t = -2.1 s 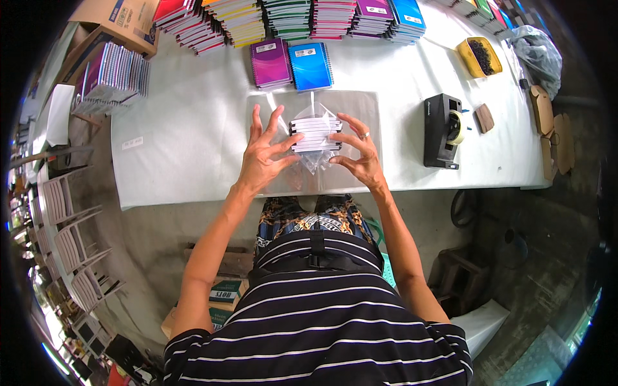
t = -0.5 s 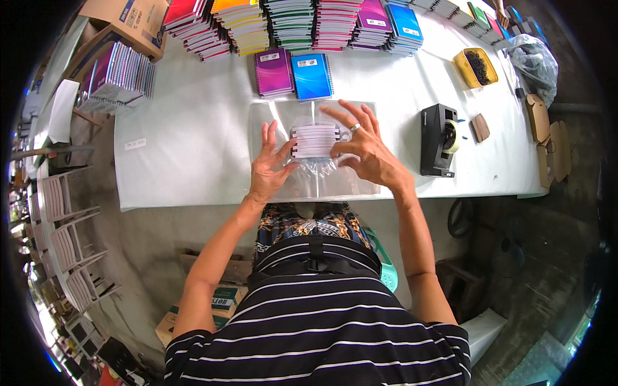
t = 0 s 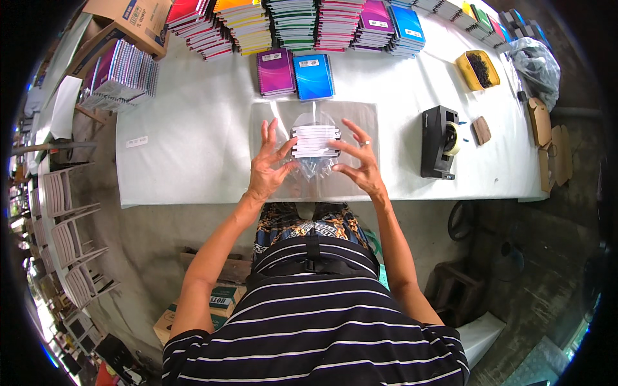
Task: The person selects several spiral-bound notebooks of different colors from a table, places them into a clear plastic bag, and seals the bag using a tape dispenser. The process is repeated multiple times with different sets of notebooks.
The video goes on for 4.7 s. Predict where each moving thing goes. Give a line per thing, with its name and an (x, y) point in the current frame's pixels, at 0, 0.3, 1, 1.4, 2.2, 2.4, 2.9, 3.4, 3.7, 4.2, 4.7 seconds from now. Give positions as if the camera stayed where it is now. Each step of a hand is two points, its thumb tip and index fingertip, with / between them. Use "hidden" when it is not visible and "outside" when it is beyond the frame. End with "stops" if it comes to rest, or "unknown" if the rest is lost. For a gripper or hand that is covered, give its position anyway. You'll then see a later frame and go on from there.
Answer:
left hand: (299, 166)/(299, 140) (301, 169)/(299, 137) (297, 167)/(297, 141) (297, 165)/(295, 133) (294, 165)/(295, 140) (295, 164)/(299, 139) (298, 162)/(308, 141) (304, 157)/(310, 142) (306, 150)/(313, 137) (310, 137)/(323, 124) (301, 157)/(326, 132)
right hand: (328, 175)/(329, 144) (336, 165)/(315, 145) (342, 167)/(338, 144) (327, 175)/(325, 138) (354, 158)/(351, 141) (329, 171)/(326, 144) (322, 166)/(323, 143) (317, 158)/(322, 145) (324, 150)/(328, 142) (330, 139)/(334, 128) (337, 149)/(326, 140)

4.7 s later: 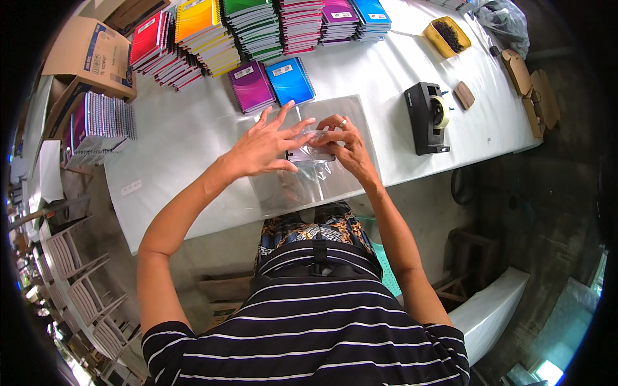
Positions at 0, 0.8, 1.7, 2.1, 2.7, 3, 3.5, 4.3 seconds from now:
bundle of spiral notebooks in clear plastic bag: (311, 148) (312, 148) (314, 150) (314, 149) (318, 152) (318, 148) (318, 145) (323, 143)
left hand: (293, 166)/(311, 135) (285, 163)/(310, 139) (306, 163)/(319, 133) (319, 161)/(325, 118) (328, 167)/(345, 118) (291, 166)/(273, 120) (287, 129)/(285, 104) (306, 168)/(315, 149)
right hand: (326, 150)/(313, 143) (444, 154)/(438, 152) (317, 165)/(313, 171) (314, 167)/(313, 175) (287, 186)/(280, 185) (323, 167)/(330, 134) (352, 148)/(353, 151) (342, 150)/(343, 147)

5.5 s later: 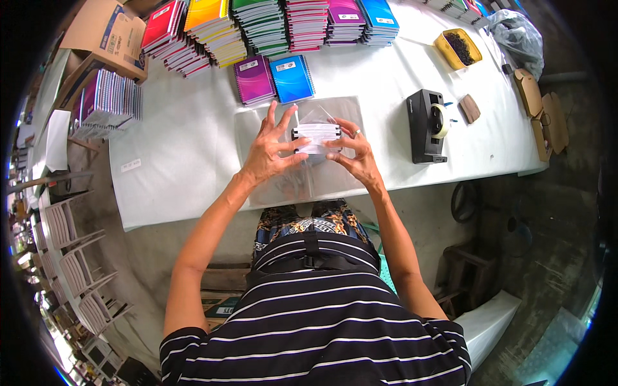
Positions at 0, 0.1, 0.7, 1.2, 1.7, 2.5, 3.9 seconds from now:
bundle of spiral notebooks in clear plastic bag: (317, 138) (317, 138) (317, 135) (316, 137) (317, 136) hidden (320, 163)
left hand: (305, 158)/(308, 145) (306, 156)/(308, 145) (314, 136)/(319, 110) (309, 133)/(317, 127) (298, 155)/(320, 128) unknown
right hand: (325, 160)/(324, 144) (325, 158)/(325, 144) (326, 132)/(334, 119) (330, 135)/(322, 129) (345, 134)/(325, 136) (438, 169)/(436, 170) (346, 152)/(329, 157)

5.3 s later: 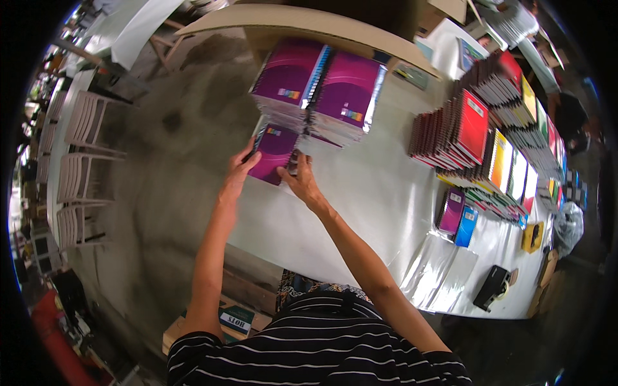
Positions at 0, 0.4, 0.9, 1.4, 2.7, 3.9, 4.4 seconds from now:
stack of assorted spiral notebooks: hidden hidden hidden hidden (425, 227) (482, 235) (471, 222)
blue spiral notebook: (466, 227) (466, 227) (466, 227) (466, 227) (421, 223) hidden hidden
purple spiral notebook: (451, 209) (451, 209) (451, 209) (451, 209) (451, 207) (477, 231) hidden
pink spiral notebook: hidden (528, 186) (528, 186) (528, 186) (528, 186) (533, 194) (469, 218)
left hand: (260, 153)/(257, 139) (241, 171)/(224, 152) (419, 236)/(422, 217) (486, 244)/(480, 230) (427, 227)/(423, 215) (487, 222)/(483, 219) (473, 219)/(469, 209)
right hand: (277, 168)/(294, 148) (436, 238)/(430, 230) (473, 226)/(474, 223) (513, 214)/(516, 208) (451, 226)/(455, 215) (531, 218)/(535, 215) (511, 194)/(515, 185)

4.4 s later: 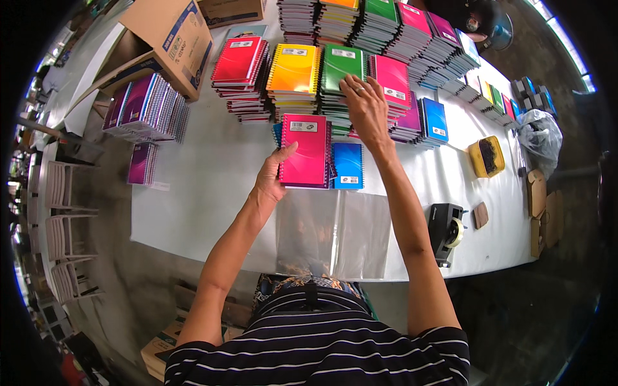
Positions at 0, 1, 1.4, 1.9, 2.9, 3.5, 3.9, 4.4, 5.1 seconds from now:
stack of assorted spiral notebooks: (304, 152) (273, 156) (249, 156) (226, 150) (255, 175) (263, 185) (260, 193) (291, 209) (327, 198)
green spiral notebook: (343, 69) (276, 156) (255, 163) hidden hidden hidden hidden hidden hidden
yellow spiral notebook: (294, 69) (282, 80) (227, 138) (226, 150) hidden hidden hidden hidden hidden
red spiral notebook: (238, 60) (238, 60) (238, 60) (238, 60) (257, 172) (261, 185) (259, 193) (302, 179) hidden
purple spiral notebook: hidden (298, 155) (298, 155) (298, 155) (298, 155) (309, 154) (302, 169) (287, 217) hidden
blue spiral notebook: (347, 165) (347, 165) (347, 165) (347, 165) (347, 165) (347, 165) (347, 165) (347, 165) (326, 202)
left hand: (293, 145)/(301, 140) (243, 140)/(271, 135) (225, 148)/(240, 137) (212, 152)/(220, 141) (232, 160)/(257, 156) (245, 182)/(258, 176) (246, 187)/(257, 181) (268, 184)/(298, 187) (310, 177)/(327, 180)
right hand: (348, 95)/(342, 82) (307, 116)/(288, 107) (228, 117)/(224, 102) (246, 156)/(244, 150) (258, 134)/(248, 136) (313, 174)/(308, 160) (327, 158)/(318, 155) (345, 150)/(347, 141) (337, 206)/(355, 200)

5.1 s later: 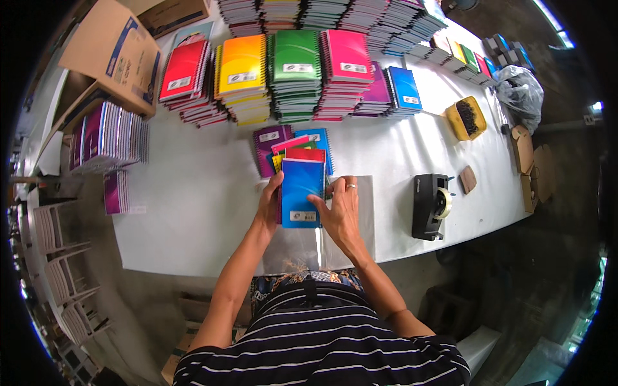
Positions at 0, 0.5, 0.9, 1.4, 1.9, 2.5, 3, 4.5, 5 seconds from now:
stack of assorted spiral notebooks: (302, 190) (309, 193) (317, 207) (307, 256) (318, 230) (323, 216) (324, 221) stops
blue spiral notebook: (302, 193) (309, 197) (311, 212) hidden hidden hidden hidden hidden hidden
blue spiral notebook: (405, 88) (408, 84) (345, 221) (303, 269) hidden hidden hidden hidden hidden
left hand: (280, 172)/(300, 170) (286, 174)/(312, 179) (283, 174)/(326, 179) (285, 234)/(300, 219) (317, 249)/(294, 192) (315, 239)/(303, 198) (307, 239)/(306, 208) (304, 240)/(309, 199) (312, 238)/(306, 202)
right hand: (313, 197)/(332, 188) (417, 98)/(429, 100) (339, 196)/(318, 182) (328, 269)/(326, 226) (320, 253)/(332, 204) (319, 238)/(335, 199) (321, 242)/(332, 205) stops

